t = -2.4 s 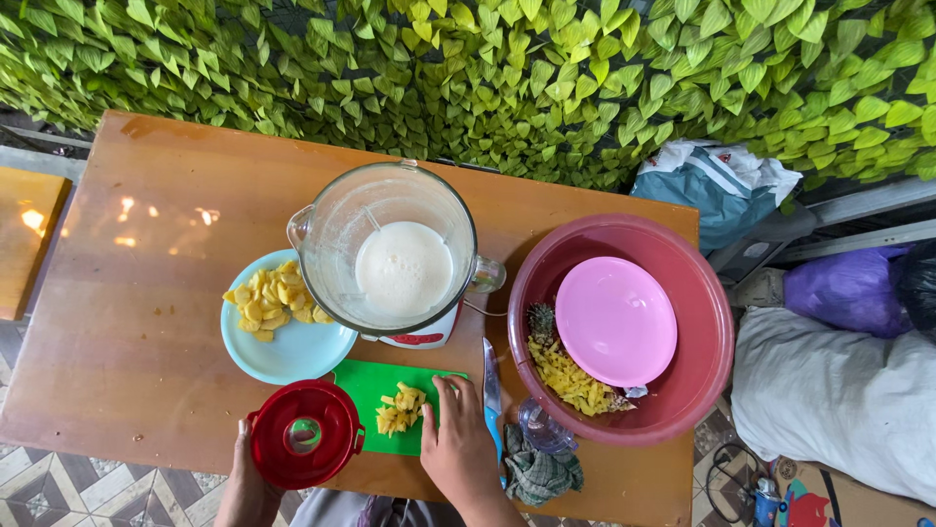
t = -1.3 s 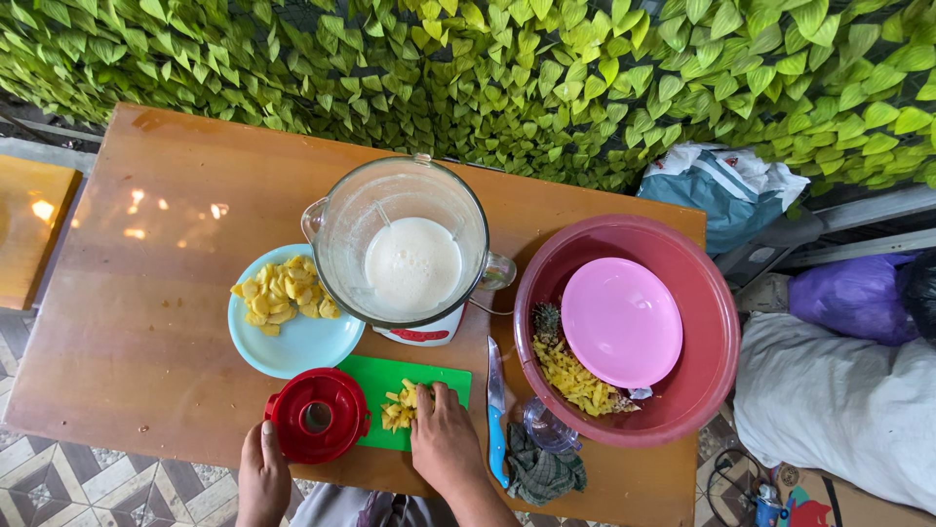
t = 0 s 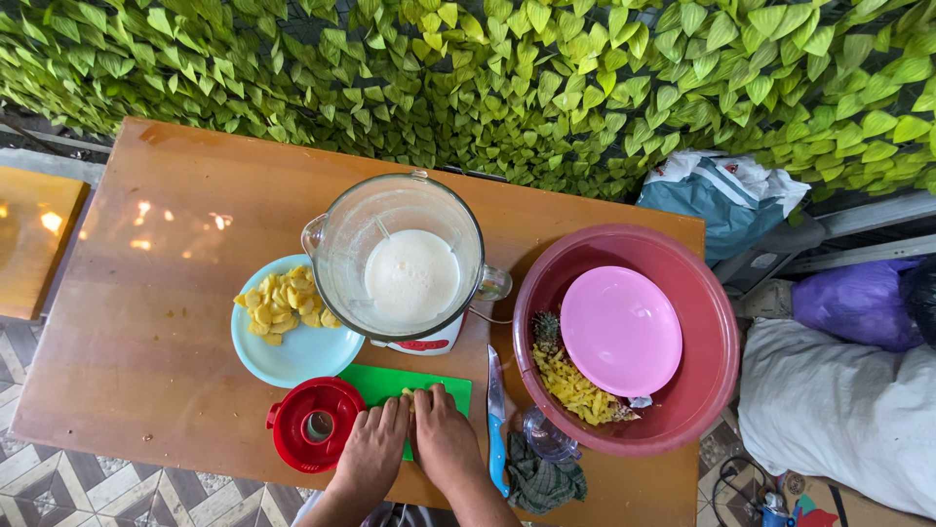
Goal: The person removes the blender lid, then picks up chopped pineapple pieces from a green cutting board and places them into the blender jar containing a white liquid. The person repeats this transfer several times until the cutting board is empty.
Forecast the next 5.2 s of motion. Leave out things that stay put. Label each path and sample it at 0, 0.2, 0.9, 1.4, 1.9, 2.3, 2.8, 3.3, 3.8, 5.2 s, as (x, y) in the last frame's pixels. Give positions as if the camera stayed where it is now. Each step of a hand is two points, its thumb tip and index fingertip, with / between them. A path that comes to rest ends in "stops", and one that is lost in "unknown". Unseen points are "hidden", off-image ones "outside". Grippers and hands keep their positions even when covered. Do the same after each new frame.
handful of chopped pineapple: (408, 400) (407, 398) (407, 400) (410, 408) (406, 412) (403, 415) (406, 424) (401, 427) (401, 414) (419, 279)
left hand: (391, 443)/(399, 397) (390, 441)/(396, 400) (392, 432)/(399, 401) (389, 435)/(395, 408) (388, 436)/(387, 410) (385, 427)/(384, 396) (397, 440)/(405, 413) (386, 447)/(393, 410) (387, 440)/(390, 391) (403, 312)/(414, 273)
right hand: (418, 421)/(420, 399) (416, 435)/(419, 400) (423, 424)/(418, 398) (419, 428)/(420, 401) (416, 426)/(422, 410) (413, 432)/(417, 414) (405, 435)/(409, 419) (404, 446)/(408, 416) (408, 429)/(409, 395) (430, 313)/(427, 263)

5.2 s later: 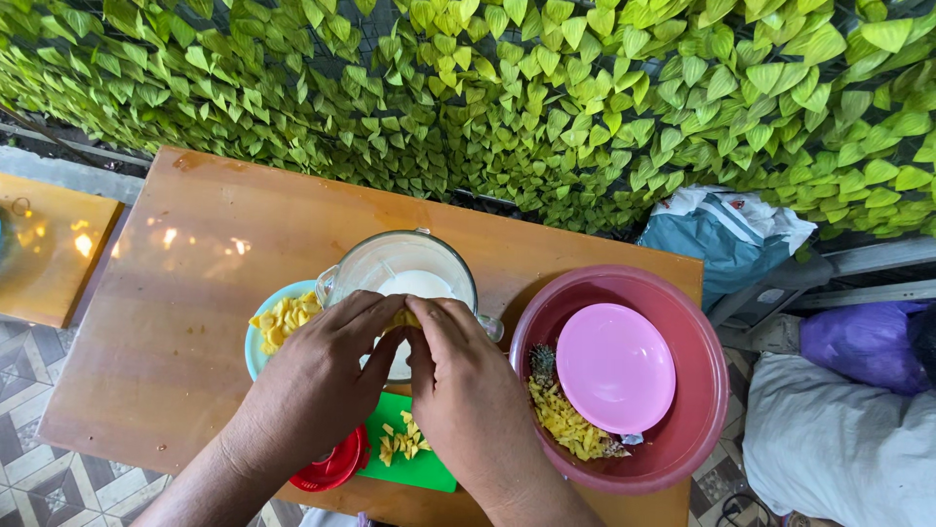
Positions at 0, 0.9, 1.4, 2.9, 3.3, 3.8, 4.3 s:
left hand: (393, 345)/(405, 307) (350, 375)/(352, 338) (377, 458)/(380, 423) (383, 471)/(394, 435) (384, 469)/(394, 438) (383, 473)/(395, 437) (388, 467)/(395, 431)
right hand: (417, 348)/(416, 299) (425, 379)/(426, 341) (410, 461)/(410, 433) (414, 469)/(415, 449) (417, 470)/(417, 449) (415, 472)/(417, 451) (398, 468)/(411, 412)

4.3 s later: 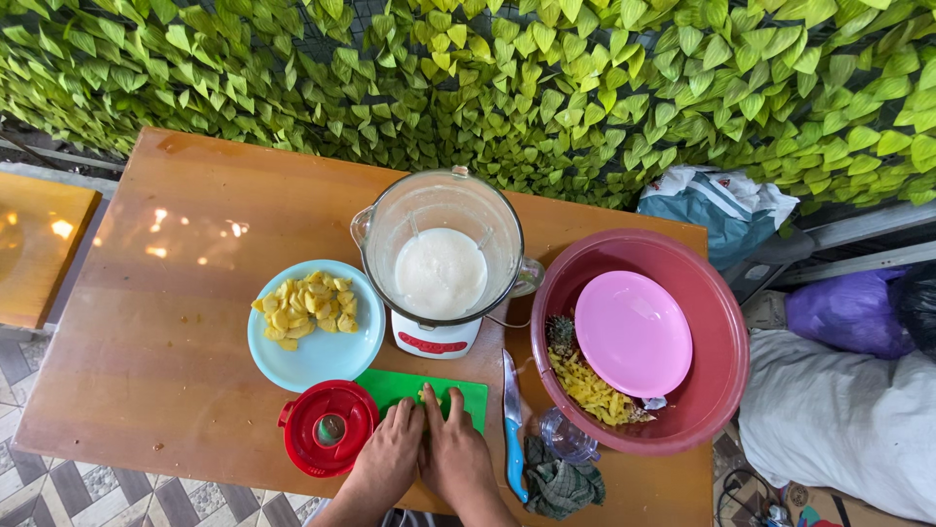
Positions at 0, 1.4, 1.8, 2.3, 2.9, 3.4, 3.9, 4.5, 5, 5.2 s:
handful of chopped pineapple: (427, 400) hidden hidden (426, 416) (433, 417) (438, 417) (448, 411) (497, 295) (477, 253) (465, 258)
left hand: (410, 446)/(414, 410) (406, 444)/(412, 415) (408, 444)/(414, 414) (403, 444)/(412, 411) (403, 443)/(410, 416) (402, 443)/(412, 413) (399, 420)/(401, 405) (408, 324)/(415, 299) (428, 285)/(433, 267) (434, 290)/(434, 266)
right hand: (424, 443)/(433, 387) (430, 436)/(434, 413) (429, 436)/(436, 418) (438, 433)/(437, 412) (435, 425)/(445, 407) (441, 423)/(448, 407) (446, 426)/(455, 405) (470, 319)/(486, 293) (455, 290)/(470, 260) (450, 300)/(467, 262)

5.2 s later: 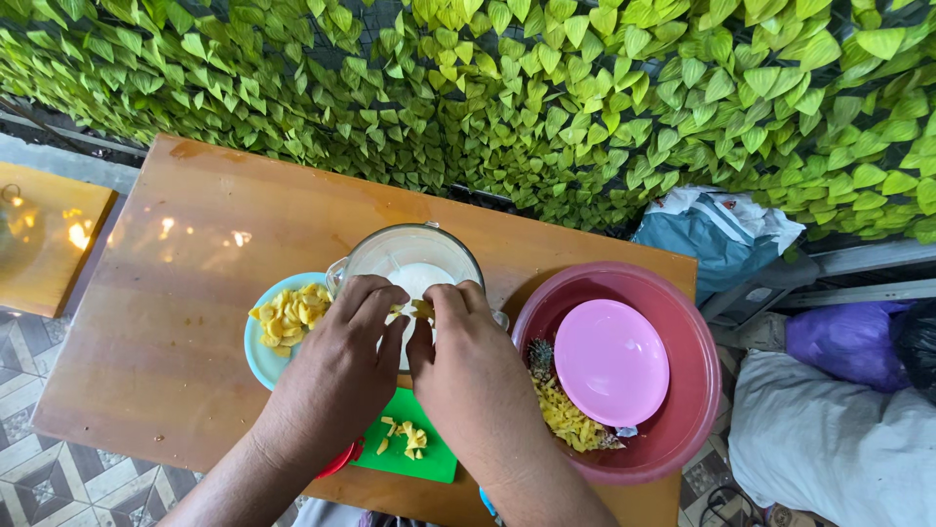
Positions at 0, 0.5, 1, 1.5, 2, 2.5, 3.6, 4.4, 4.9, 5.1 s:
left hand: (401, 326)/(403, 302) (410, 330)/(409, 304) (397, 348)/(400, 314) (373, 450)/(370, 421) (376, 473)/(373, 448) (377, 470)/(380, 424) (388, 464)/(395, 422) (388, 466)/(387, 452) (392, 461)/(388, 432) (396, 461)/(394, 419)
right hand: (416, 336)/(436, 299) (424, 336)/(438, 303) (428, 350)/(438, 299) (416, 453)/(422, 422) (420, 460)/(430, 429) (421, 472)/(422, 431) (417, 462)/(420, 436) (413, 454)/(422, 439) (419, 464)/(422, 436) (416, 463)/(420, 435)

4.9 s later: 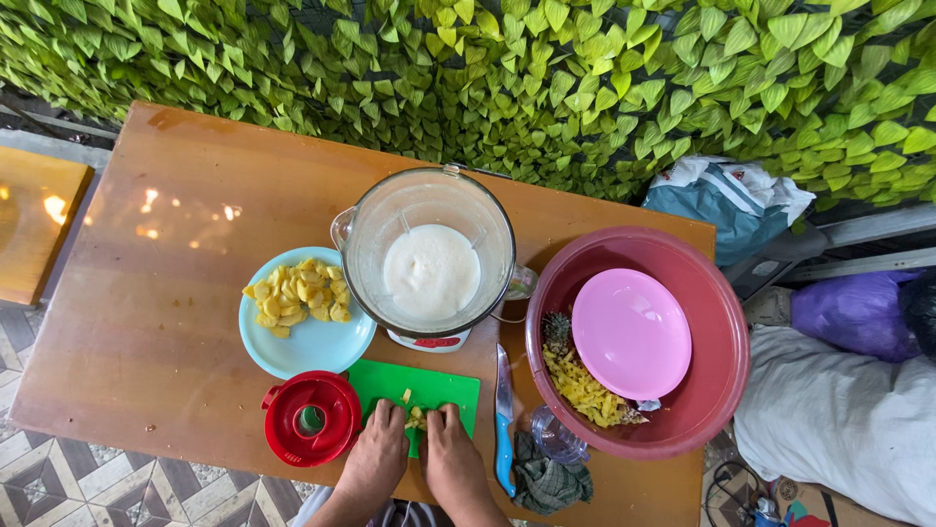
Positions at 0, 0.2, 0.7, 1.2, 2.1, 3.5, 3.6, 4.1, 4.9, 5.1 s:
handful of chopped pineapple: (415, 417) (417, 418) hidden hidden hidden (435, 427) (437, 431) (450, 442) (536, 359) (522, 281)
left hand: (402, 442)/(396, 413) (407, 442)/(403, 400) (398, 447)/(409, 408) (409, 443)/(412, 403) (410, 431)/(415, 403) (424, 430)/(429, 427) (420, 431)/(427, 427) (412, 441)/(413, 441) (398, 355)/(393, 338) (413, 303)/(400, 290)
right hand: (431, 444)/(433, 416) (428, 443)/(431, 415) (433, 439)/(434, 426) (431, 442)/(433, 425) (429, 439)/(440, 422) (432, 429)/(436, 423) (430, 430)/(434, 424) (437, 439)/(436, 429) (476, 359)/(480, 334) (474, 303)/(470, 279)

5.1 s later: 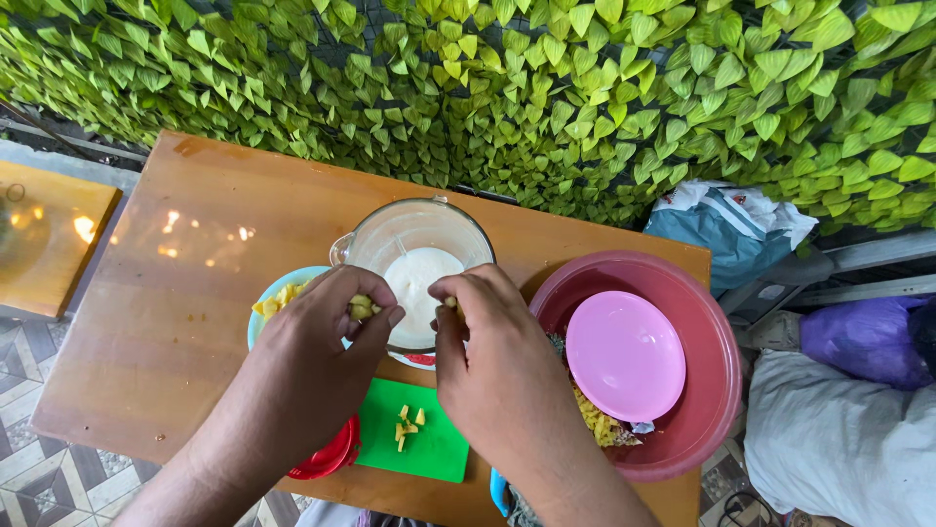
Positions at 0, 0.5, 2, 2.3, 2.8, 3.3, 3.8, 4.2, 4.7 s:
handful of chopped pineapple: (448, 303) (385, 292) hidden hidden hidden hidden hidden hidden hidden
left hand: (391, 320)/(381, 308) (404, 301)/(396, 294) (412, 305)/(412, 274) (415, 304)/(420, 274) (333, 402)/(327, 372) (403, 463)/(388, 423) (396, 450)/(395, 422) stops
right hand: (445, 321)/(443, 299) (442, 310)/(444, 280) (454, 328)/(440, 281) (448, 316)/(436, 270) (454, 420)/(447, 394) (423, 458)/(412, 416) (421, 444)/(415, 424) stops

